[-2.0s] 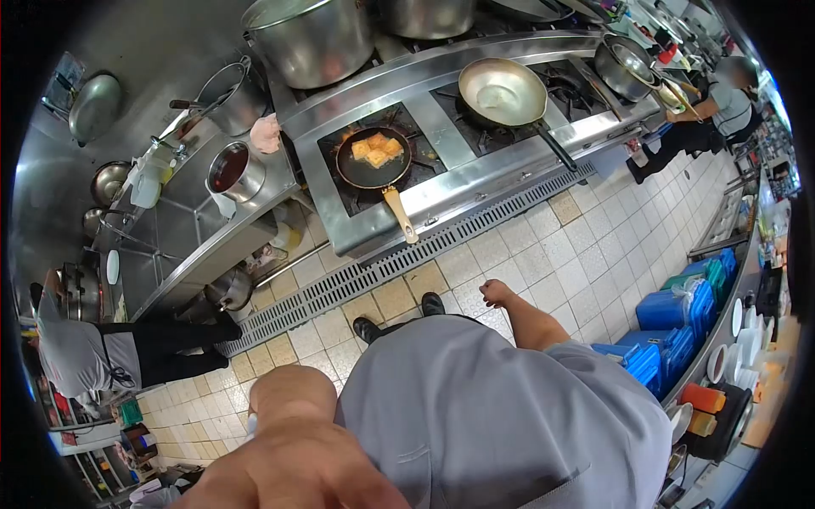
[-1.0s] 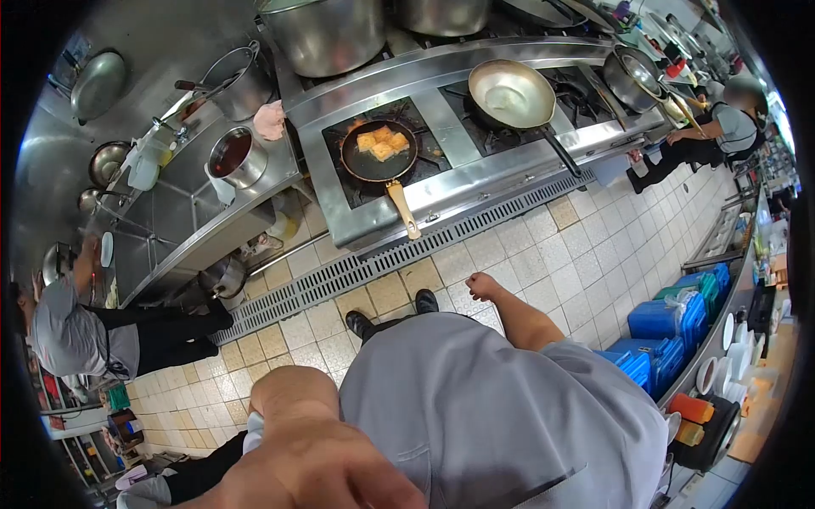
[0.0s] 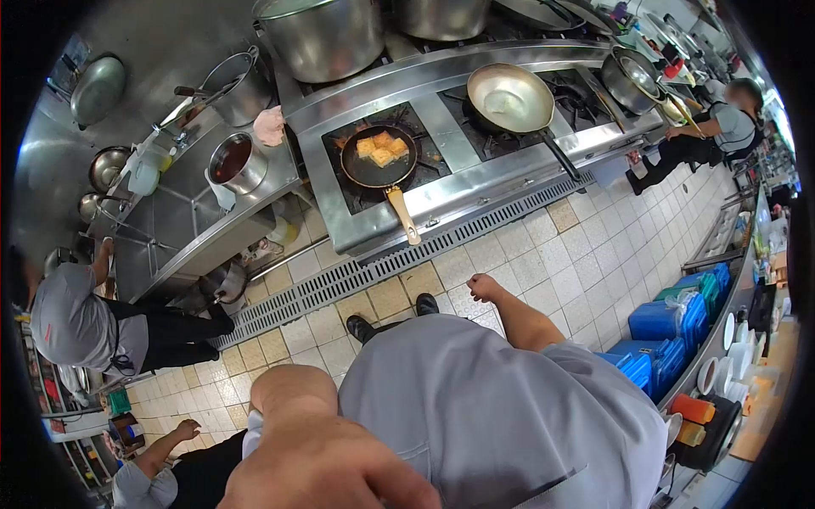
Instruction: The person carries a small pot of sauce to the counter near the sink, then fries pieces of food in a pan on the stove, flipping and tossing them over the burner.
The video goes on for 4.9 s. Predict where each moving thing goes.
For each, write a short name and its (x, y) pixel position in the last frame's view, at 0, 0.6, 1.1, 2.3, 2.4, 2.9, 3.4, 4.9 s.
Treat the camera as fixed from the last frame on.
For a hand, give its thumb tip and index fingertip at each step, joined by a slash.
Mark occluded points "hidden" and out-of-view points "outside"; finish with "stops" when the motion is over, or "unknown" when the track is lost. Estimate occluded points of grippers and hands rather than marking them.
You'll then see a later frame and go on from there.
right hand: (467, 282)/(469, 288) (467, 286)/(470, 292) (467, 287)/(469, 292) (466, 287)/(469, 292) (466, 286)/(468, 291) (467, 287)/(469, 291) (468, 285)/(470, 290) (432, 212)/(429, 216)

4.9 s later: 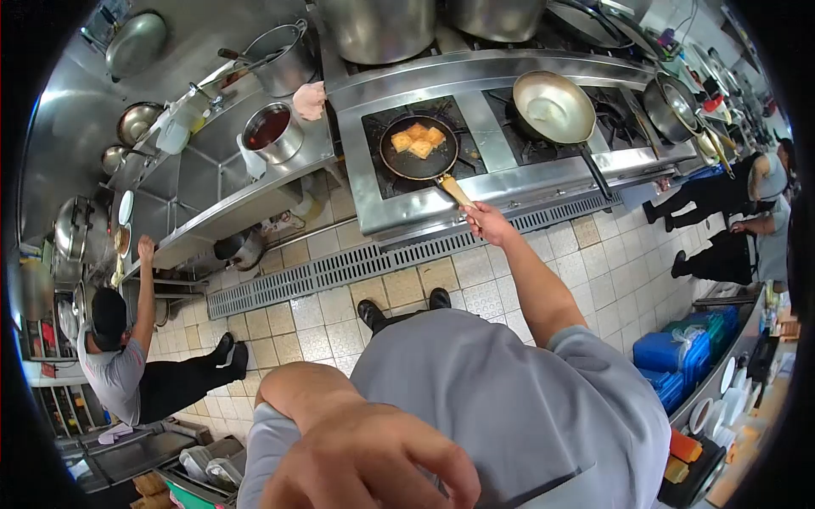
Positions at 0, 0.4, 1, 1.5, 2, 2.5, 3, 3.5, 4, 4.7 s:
left hand: outside outside outside (403, 320)/(408, 321) (351, 328)/(352, 330) (376, 325)/(373, 321) (373, 325)/(370, 323) (358, 302)/(356, 301) (298, 260)/(300, 262) (301, 265)/(301, 265)
right hand: (465, 208)/(462, 211) (498, 212)/(489, 221) (490, 296)/(492, 302) (480, 286)/(482, 291) (477, 277)/(479, 281) (480, 287)/(482, 292) (481, 283)/(482, 288) (519, 210)/(505, 214) (520, 234)/(507, 235) (501, 194)/(501, 195)

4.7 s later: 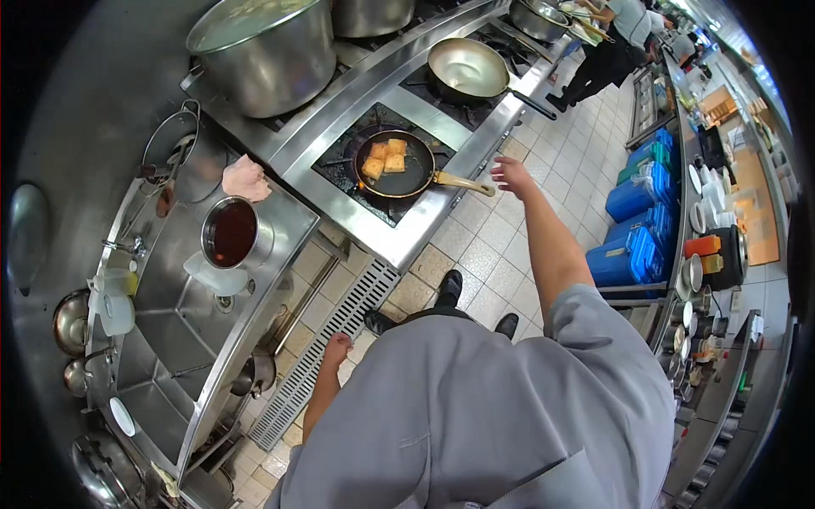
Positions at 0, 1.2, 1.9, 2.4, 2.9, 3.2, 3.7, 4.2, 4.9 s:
left hand: (349, 339)/(349, 339) (417, 362)/(416, 362) (463, 380)/(464, 381) (480, 360)/(480, 360) (504, 360)/(502, 362) (497, 370)/(496, 370) (495, 354)/(493, 355) (501, 359)/(498, 360) (505, 352)/(503, 354)
right hand: (497, 161)/(493, 163) (452, 199)/(458, 200) (531, 285)/(533, 280) (462, 206)/(459, 216) (482, 203)/(476, 222) (507, 241)/(510, 250) (481, 205)/(482, 208) (488, 195)/(484, 211) (520, 240)/(520, 242)

